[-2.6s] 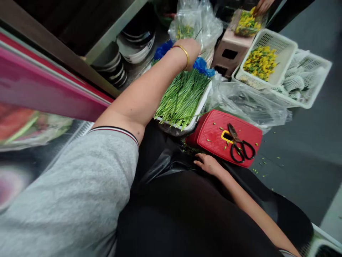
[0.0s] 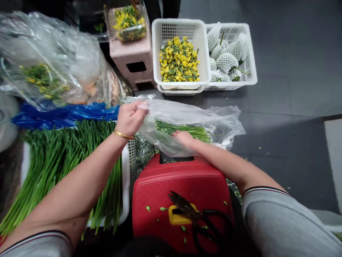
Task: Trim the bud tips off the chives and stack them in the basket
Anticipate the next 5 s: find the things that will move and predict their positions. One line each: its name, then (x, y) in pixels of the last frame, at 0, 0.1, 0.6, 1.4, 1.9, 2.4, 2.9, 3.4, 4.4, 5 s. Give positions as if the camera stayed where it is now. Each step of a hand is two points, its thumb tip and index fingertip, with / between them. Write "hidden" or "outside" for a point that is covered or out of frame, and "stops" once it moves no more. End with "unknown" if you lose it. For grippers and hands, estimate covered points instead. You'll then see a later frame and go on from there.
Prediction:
clear plastic bag: (190, 125) (188, 124) (189, 125) (185, 123) (195, 115) (183, 120) (184, 120) (187, 118) (186, 120) (188, 122)
left hand: (147, 105)/(146, 117) (140, 101)/(139, 118) (182, 165)/(178, 158) (172, 100)/(170, 98) (185, 118)/(189, 99) (175, 158)/(171, 161) (176, 159)/(171, 162) (174, 160)/(170, 163) stops
right hand: (173, 136)/(173, 135) (171, 140)/(169, 132) (183, 139)/(180, 130) (187, 143)/(185, 142) unknown

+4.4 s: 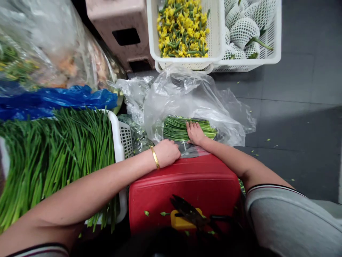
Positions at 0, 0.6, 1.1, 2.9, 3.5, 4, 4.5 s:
clear plastic bag: (192, 109) (195, 111) (197, 112) (184, 101) stops
large bunch of budding chives: (187, 129) (190, 129) (194, 128) (203, 118) (193, 120) (194, 143) hidden
left hand: (176, 156)/(172, 158) (174, 156)/(173, 158) (178, 156)/(177, 153) (184, 106)/(185, 110) (173, 99)/(172, 102) (170, 102)/(177, 102) (253, 244)/(255, 248)
right hand: (188, 142)/(187, 123) (191, 136)/(188, 128) (193, 131)/(190, 125) (179, 133)/(175, 115) (195, 124)/(189, 127) (198, 135)/(195, 131) outside/(227, 206)

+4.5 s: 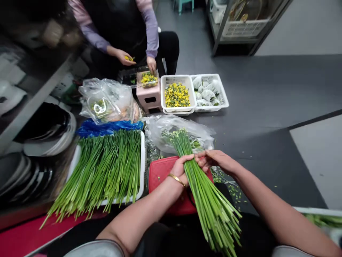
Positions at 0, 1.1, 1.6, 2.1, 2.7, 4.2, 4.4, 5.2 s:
large bunch of budding chives: (199, 182) (156, 161) (165, 195) (166, 187) outside (171, 203) (175, 210) hidden
right hand: (204, 153)/(195, 161) (148, 223)/(154, 202) unknown

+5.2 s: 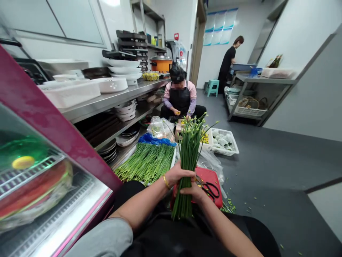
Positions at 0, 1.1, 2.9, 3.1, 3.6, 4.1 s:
large bunch of budding chives: (188, 164) (184, 157) (184, 183) (186, 184) (178, 178) (173, 171)
small bunch of budding chives: hidden hidden (227, 162) (235, 164) hidden hidden
left hand: (195, 175)/(195, 169) (192, 173)/(191, 164) (181, 212)/(180, 202) (182, 212)/(181, 204) (179, 198)/(179, 192) (178, 183)/(178, 178)

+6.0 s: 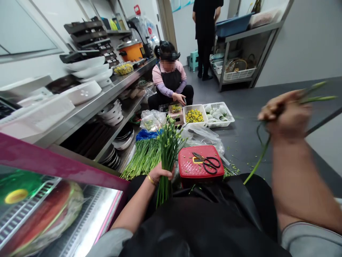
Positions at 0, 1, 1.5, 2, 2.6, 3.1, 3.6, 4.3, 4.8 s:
large bunch of budding chives: (167, 161) (168, 161) (174, 163) (172, 155) (175, 158) (174, 160) (170, 158) (170, 161) (176, 160)
small bunch of budding chives: (270, 132) (281, 123) (217, 128) (269, 107) (204, 140) (205, 140) (246, 118) (225, 119) (219, 135)
left hand: (170, 175)/(173, 169) (171, 178)/(173, 172) (175, 183)/(178, 177) (177, 162)/(173, 160) (179, 168)/(179, 163) (180, 172)/(179, 169) (175, 172)/(176, 169) (176, 174)/(174, 172) (181, 175)/(179, 172)
right hand: (287, 92)/(279, 107) outside/(321, 88) (229, 96)/(226, 104) (262, 90)/(264, 99) (188, 130)/(196, 133) (188, 130)/(195, 133) (275, 81)/(272, 97) (244, 86)/(240, 97) (196, 120)/(202, 121)

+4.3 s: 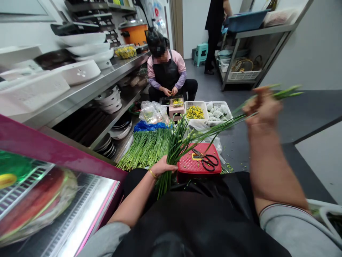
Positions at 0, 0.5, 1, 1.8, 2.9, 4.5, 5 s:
large bunch of budding chives: (173, 156) (179, 155) (177, 156) (177, 157) (174, 154) (178, 163) (179, 161)
small bunch of budding chives: (238, 118) (231, 134) (221, 135) (214, 138) (277, 125) (258, 110) (238, 126)
left hand: (179, 169)/(176, 167) (185, 171)/(181, 167) (182, 172)/(182, 166) (182, 173)/(180, 168) (180, 169)/(177, 165) (178, 184)/(179, 178) (178, 182)/(176, 178)
right hand: (268, 85)/(258, 96) (209, 116)/(213, 118) (206, 122)/(207, 125) (200, 128)/(198, 125) outside/(329, 101) (271, 80)/(259, 93) (225, 116)/(214, 119)

